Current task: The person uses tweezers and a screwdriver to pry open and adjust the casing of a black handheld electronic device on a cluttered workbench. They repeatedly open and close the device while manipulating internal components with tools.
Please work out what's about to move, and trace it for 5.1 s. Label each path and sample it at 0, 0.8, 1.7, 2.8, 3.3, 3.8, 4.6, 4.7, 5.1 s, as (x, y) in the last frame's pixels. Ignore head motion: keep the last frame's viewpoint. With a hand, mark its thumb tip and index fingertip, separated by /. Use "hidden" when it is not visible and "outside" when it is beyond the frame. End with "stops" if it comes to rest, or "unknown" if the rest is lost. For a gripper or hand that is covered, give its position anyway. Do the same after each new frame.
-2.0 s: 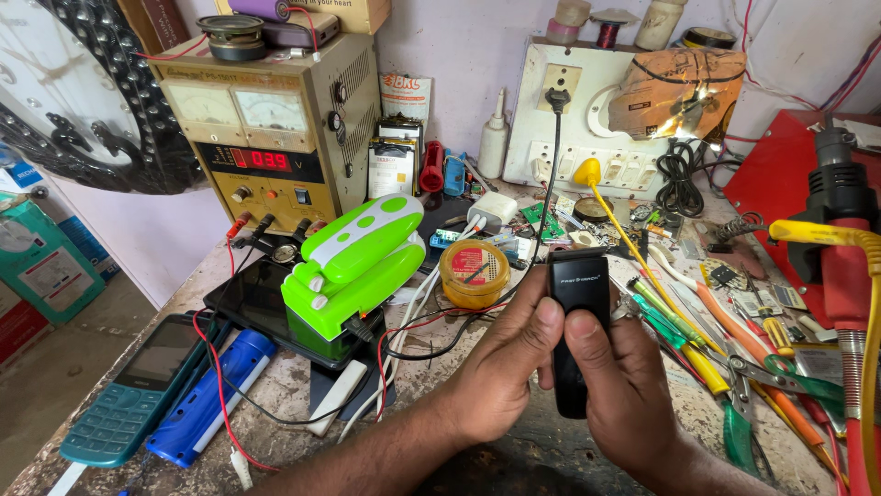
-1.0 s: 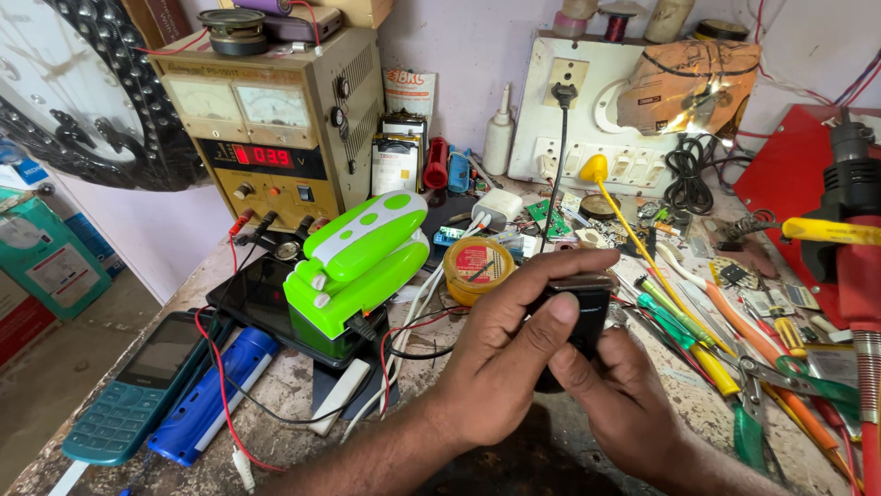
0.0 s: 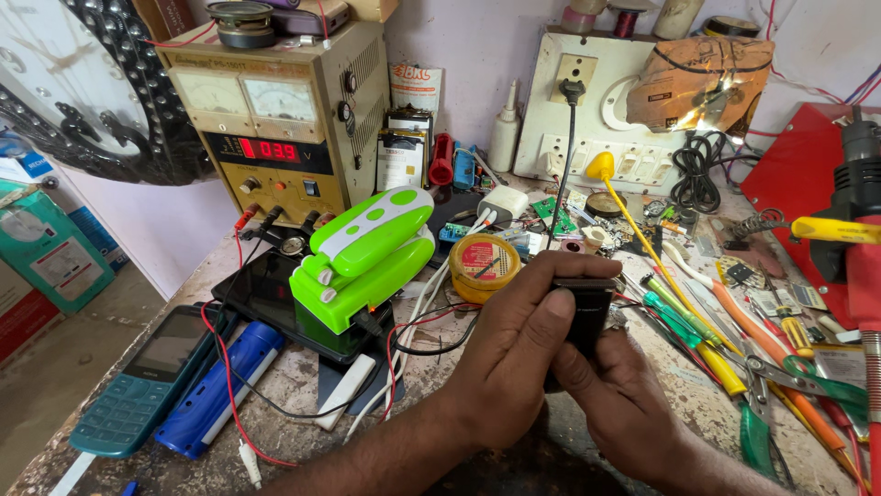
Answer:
black hair trimmer: (581, 331) (566, 332) (570, 341) (553, 371) (553, 374) (550, 373) (562, 370) (558, 371) (555, 376)
dark metal tweezers: hidden hidden hidden (768, 219) (771, 335) (738, 359) (744, 313) (743, 306) (736, 292)
left hand: (562, 299)/(607, 273) (555, 281)/(599, 268) (561, 276)/(608, 264) (542, 279)/(584, 296) (527, 246)/(592, 285) (518, 239)/(591, 291) (613, 313)/(593, 273) (615, 312)/(593, 276) (616, 320)/(593, 282)
right hand: (561, 350)/(534, 337) (550, 352)/(553, 360) (644, 292)/(657, 287) (715, 242)/(743, 206) (705, 296)/(722, 252) (659, 331)/(676, 279) (667, 307)/(695, 289) (667, 299)/(694, 286) (669, 298)/(697, 284)

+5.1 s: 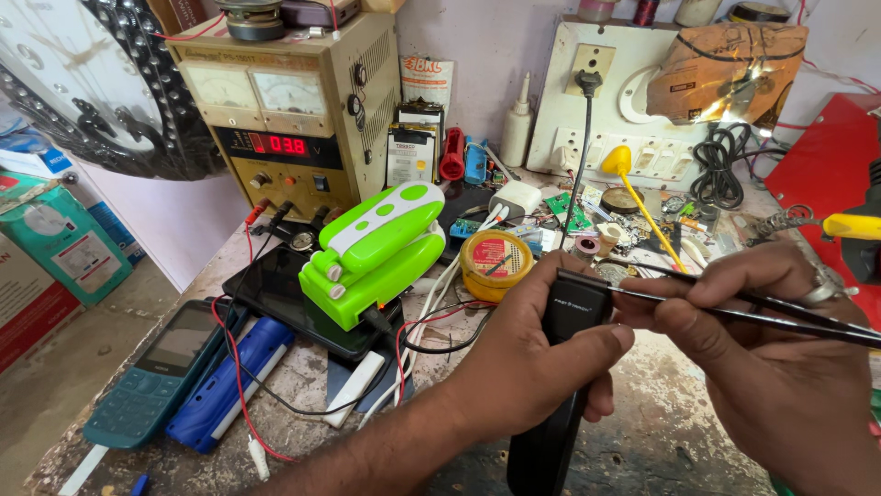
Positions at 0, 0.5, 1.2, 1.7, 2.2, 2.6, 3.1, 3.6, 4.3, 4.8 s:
black hair trimmer: (560, 389) (558, 391) (554, 353) (601, 349) (621, 287) (622, 274) stops
dark metal tweezers: (750, 306) (755, 314) (766, 313) (760, 343) (687, 392) (647, 386) (616, 383) (614, 382) (617, 383) (625, 388)
left hand: (624, 335)/(601, 293) (619, 349)/(597, 305) (616, 348)/(590, 296) (615, 314)/(605, 236) (613, 318)/(558, 258) (615, 318)/(547, 262) (614, 318)/(546, 265) (621, 322)/(549, 268) (609, 317)/(542, 262) (610, 311)/(542, 265)
right hand: (679, 311)/(709, 296) (686, 327)/(711, 313) (705, 321)/(743, 297) (690, 320)/(723, 289) (612, 352)/(632, 322) (605, 376)/(628, 372) (594, 392)/(610, 392) (590, 395)/(617, 390) (596, 385)/(615, 375) (587, 367)/(591, 361)

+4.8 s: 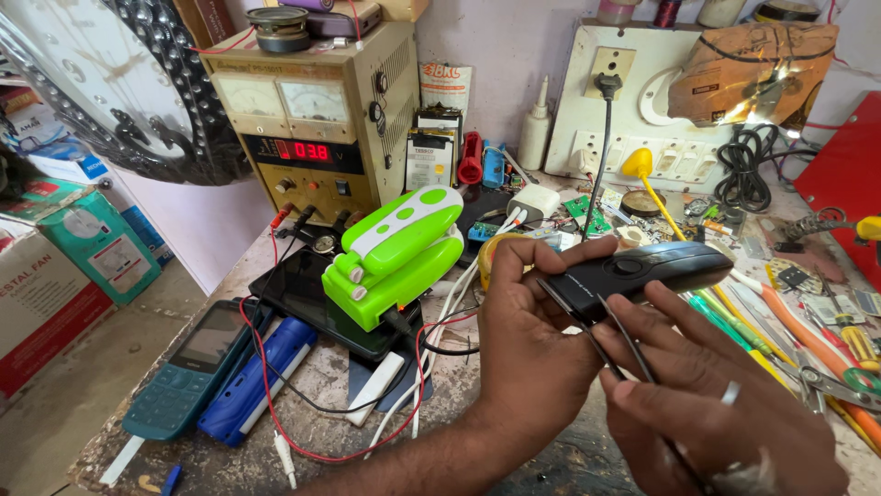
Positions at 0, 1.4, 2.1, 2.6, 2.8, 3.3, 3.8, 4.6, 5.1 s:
black hair trimmer: (636, 274) (656, 279) (634, 307) (623, 355) (614, 360) (615, 363) (621, 368) (580, 367) (585, 366)
dark metal tweezers: (640, 390) hidden (745, 380) (806, 285) (802, 304) (757, 279) (764, 278) (781, 301) (789, 314)
left hand: (626, 314)/(558, 269) (642, 323)/(578, 257) (616, 304)/(594, 205) (604, 285)/(605, 217) (606, 281)/(601, 231) (617, 296)/(619, 247) (623, 303)/(627, 247) (596, 297)/(628, 245) (613, 304)/(628, 244)
right hand: (602, 369)/(606, 363) (680, 363)/(724, 346) (661, 330)/(678, 293) (864, 274)/(749, 230) (763, 288)/(724, 257) (733, 280)/(708, 252) (735, 278)/(713, 256) (728, 302)/(741, 251) (732, 306)/(761, 264)

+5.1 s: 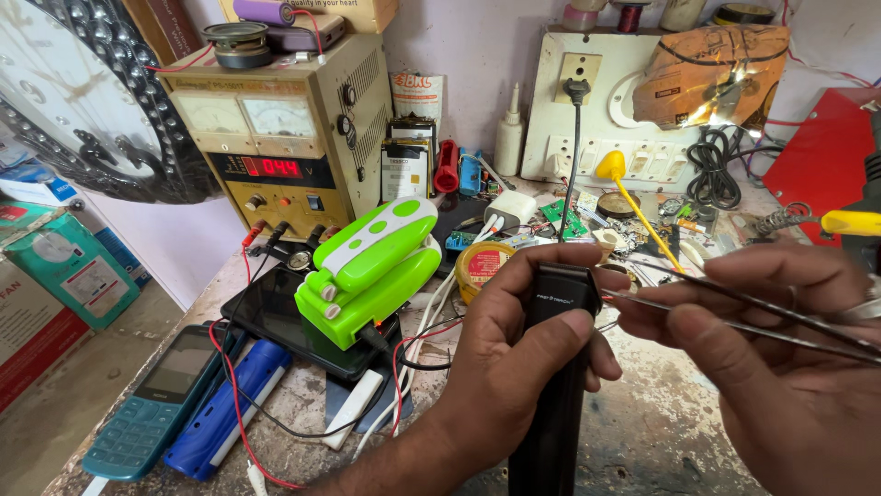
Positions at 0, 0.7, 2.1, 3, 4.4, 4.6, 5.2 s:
black hair trimmer: (553, 383) (548, 387) (546, 397) (538, 370) (559, 398) (562, 400) (555, 404)
dark metal tweezers: (754, 318) (744, 327) (756, 358) (802, 300) (704, 292) (709, 296) (698, 297)
left hand: (577, 317)/(592, 253) (570, 317)/(587, 261) (562, 334)/(580, 266) (575, 308)/(557, 256) (576, 330)/(578, 261) (577, 332)/(569, 255) (568, 333)/(566, 266)
right hand: (699, 312)/(725, 268) (683, 323)/(693, 302) (677, 343)/(695, 331) (731, 272)/(702, 259) (623, 313)/(615, 299) (632, 315)/(620, 302) (623, 312)/(608, 304)

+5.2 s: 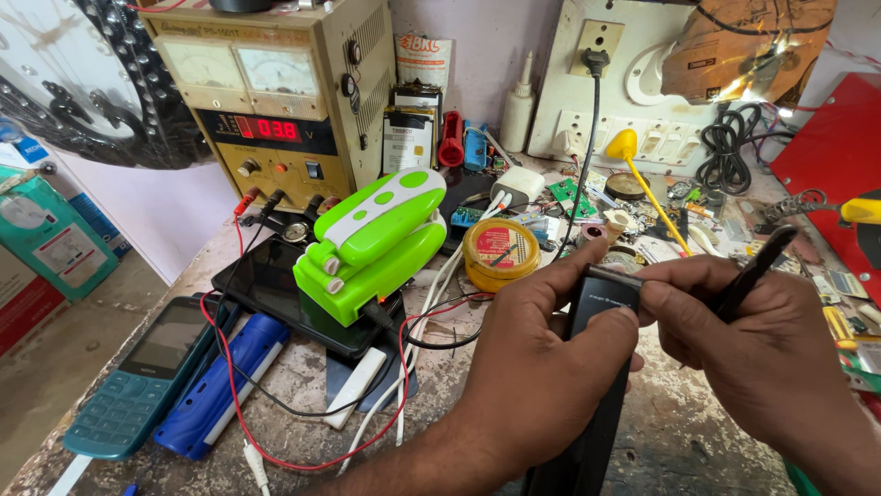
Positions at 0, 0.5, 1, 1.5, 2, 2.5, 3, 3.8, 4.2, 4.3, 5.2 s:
black hair trimmer: (592, 389) (588, 390) (592, 384) (624, 381) (632, 381) (630, 386) (630, 393) (593, 385) (593, 386) (594, 385) (607, 385)
dark metal tweezers: (743, 284) (728, 281) (722, 279) (723, 276) (726, 275) (717, 285) (715, 289) (695, 293) (692, 294) (694, 294) (662, 303)
left hand: (623, 317)/(611, 248) (620, 320)/(604, 243) (622, 319)/(595, 245) (653, 321)/(617, 253) (654, 319)/(620, 261) (655, 324)/(623, 264) (661, 329)/(629, 273) (586, 284)/(627, 272) (585, 282)/(626, 271) (586, 281)/(626, 272) (606, 295)/(629, 272)
right hand: (662, 297)/(644, 289) (653, 295)/(640, 290) (656, 295)/(637, 290) (671, 285)/(651, 292) (675, 286)/(650, 292) (666, 290)/(648, 310) (663, 288)/(647, 308) (646, 298)/(632, 312) (646, 300)/(630, 310) (642, 294)/(631, 296) (642, 304)/(633, 293)

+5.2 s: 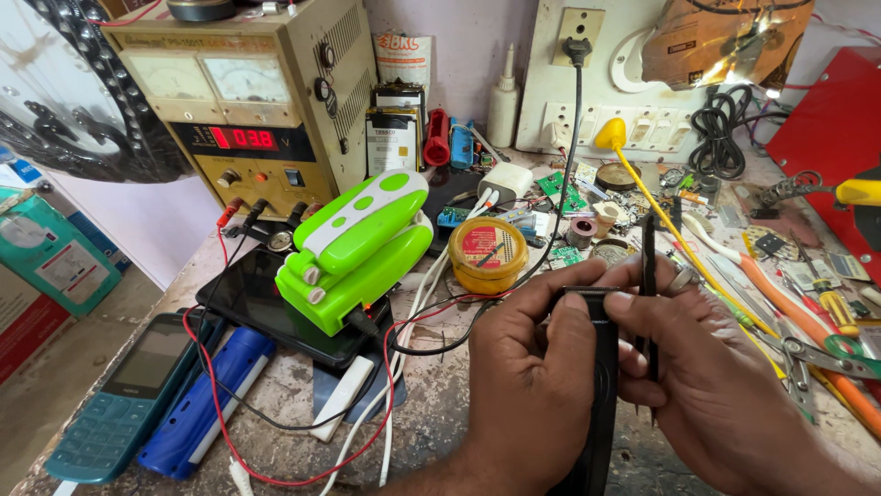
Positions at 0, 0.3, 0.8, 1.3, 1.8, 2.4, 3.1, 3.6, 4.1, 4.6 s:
black hair trimmer: (592, 393) (597, 400) (591, 371) (589, 335) (637, 337) (651, 355) (650, 353) (656, 357) (661, 373) (663, 369)
dark metal tweezers: (648, 303) (653, 306) (685, 278) (643, 315) (674, 273) (689, 285) (687, 283) (686, 277) stops
left hand: (584, 300)/(609, 273) (592, 307)/(615, 278) (599, 292)/(610, 257) (578, 256)/(573, 212) (608, 284)/(608, 236) (619, 294)/(632, 252) (614, 289)/(628, 247) (631, 307)/(620, 251) (588, 265)/(624, 248) (569, 257)/(617, 239)
right hand: (627, 304)/(618, 292) (626, 307)/(623, 295) (631, 309)/(616, 276) (590, 353)/(576, 300) (659, 297)/(606, 348) (654, 307)/(622, 374) (647, 293)/(617, 377) (668, 283)/(617, 359) (685, 289)/(603, 340) (684, 291)/(603, 327)

